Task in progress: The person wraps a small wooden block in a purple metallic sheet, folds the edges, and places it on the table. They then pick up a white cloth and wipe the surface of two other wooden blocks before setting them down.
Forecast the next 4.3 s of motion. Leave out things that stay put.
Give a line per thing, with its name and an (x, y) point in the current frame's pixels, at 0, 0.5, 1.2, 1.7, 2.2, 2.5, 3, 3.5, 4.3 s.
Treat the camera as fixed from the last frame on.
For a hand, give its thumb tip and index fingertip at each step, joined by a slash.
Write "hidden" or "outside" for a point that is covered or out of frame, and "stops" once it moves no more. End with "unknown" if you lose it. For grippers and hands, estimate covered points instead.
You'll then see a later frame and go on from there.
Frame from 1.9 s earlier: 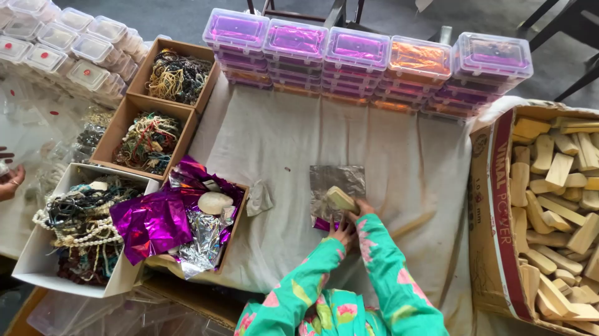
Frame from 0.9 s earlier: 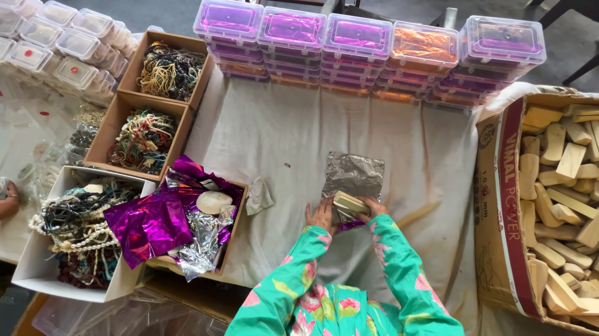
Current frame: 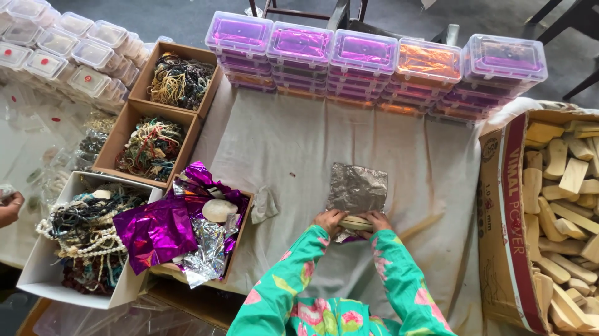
small stacked wooden blocks: (356, 223) (356, 222) (354, 219) (351, 220) (359, 219) (359, 216) (357, 211) hidden hidden
left hand: (343, 228)/(348, 212) (341, 228)/(346, 213) (344, 225)/(342, 210) (347, 243)/(345, 231) (346, 224)/(348, 217) (348, 218)/(351, 210) (351, 220)/(350, 211) (350, 223)/(350, 213) (348, 220)/(348, 204)
right hand: (358, 233)/(358, 215) (359, 232)/(360, 214) (360, 229)/(361, 212) (362, 228)/(363, 213) (363, 225)/(363, 212) (358, 231)/(364, 211) (362, 221)/(363, 209) (359, 218)/(360, 212) (354, 232)/(356, 215)

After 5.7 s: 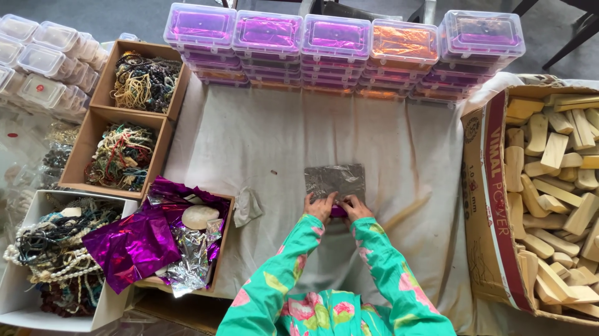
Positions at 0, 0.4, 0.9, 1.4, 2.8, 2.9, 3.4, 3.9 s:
left hand: (329, 212)/(335, 192) (330, 221)/(333, 203) (329, 217)/(334, 201) (332, 213)/(336, 197) (332, 202)/(339, 190) stops

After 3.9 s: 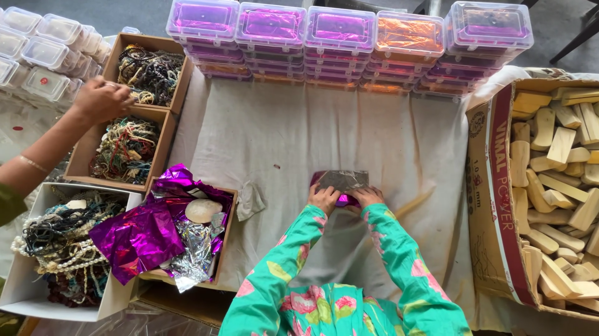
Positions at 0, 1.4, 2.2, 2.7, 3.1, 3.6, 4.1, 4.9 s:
purple metallic foil sheet: (341, 189) (340, 192) (340, 196) (338, 196) (343, 198) (341, 190) (342, 202) (346, 231)
left hand: (334, 196)/(336, 194) (332, 203)/(335, 191) (333, 205)/(334, 191) (333, 199)/(333, 173) (338, 203)/(337, 190) (336, 209)/(330, 197) (341, 210)/(342, 206) (333, 224)/(344, 215)
right hand: (347, 209)/(346, 191) (346, 200)/(347, 188) (345, 196)/(346, 187) (342, 208)/(342, 188) (344, 208)/(341, 190) (354, 194)/(379, 169) (351, 201)/(345, 195) (346, 224)/(344, 220)

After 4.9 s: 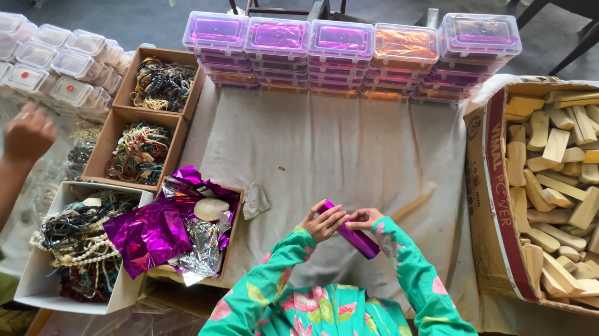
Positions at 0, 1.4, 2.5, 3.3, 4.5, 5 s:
purple metallic foil sheet: (349, 231) (314, 186) (288, 175) (289, 174) (288, 182) (288, 182)
white cloth: (256, 201) (256, 201) (256, 201) (256, 201) (320, 219) (345, 225)
left hand: (336, 222)/(347, 213) (313, 202)/(303, 195) (288, 191)/(277, 179) (291, 193)/(278, 174) (326, 233)/(306, 216) (343, 219)/(343, 214)
right hand: (349, 225)/(347, 221) (315, 185)/(319, 185) (279, 178)/(294, 179) (336, 202)/(336, 199) (328, 223)/(326, 219) (352, 217)/(349, 212)

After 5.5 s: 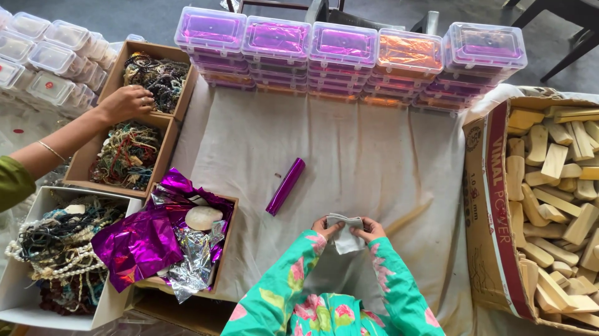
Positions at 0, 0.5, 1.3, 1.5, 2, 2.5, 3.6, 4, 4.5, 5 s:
white cloth: (345, 232) (343, 229) (333, 224) (333, 224) (332, 224) (333, 225) (329, 220) (328, 222) stops
long pale wooden block: hidden hidden hidden hidden hidden hidden hidden (535, 216) (398, 188) (553, 251)
left hand: (342, 223)/(342, 219) (340, 221)/(339, 216) (328, 218)/(326, 213) (329, 219)/(326, 215) (328, 220)/(325, 217) (328, 221)/(326, 218) (324, 216)/(321, 214) (324, 220)/(315, 217) (323, 227)/(320, 213) (322, 229)/(318, 217)
right hand: (351, 229)/(350, 220) (350, 224)/(349, 215) (520, 236)/(529, 232) (519, 252)/(524, 238) (526, 251)/(544, 247) (521, 258)/(531, 260) (543, 256)/(551, 248) (573, 223)/(598, 221) (418, 192)/(428, 190) (575, 273)/outside

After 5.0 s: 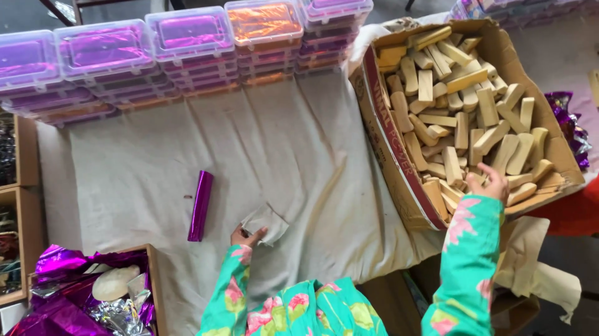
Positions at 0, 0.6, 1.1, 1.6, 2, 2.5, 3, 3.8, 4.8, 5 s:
pair of rounded wooden blocks: hidden hidden hidden hidden (446, 100) (445, 102) (466, 116) (520, 186) (468, 184) (472, 190)
right hand: (471, 177)/(485, 166) (410, 119)/(415, 108) (394, 116)/(407, 113) (403, 124)/(411, 111) (430, 104)/(453, 108) (418, 109)/(455, 112) (461, 124)/(463, 119) (479, 190)/(483, 167) (459, 198)/(469, 182) (467, 198)/(480, 181)

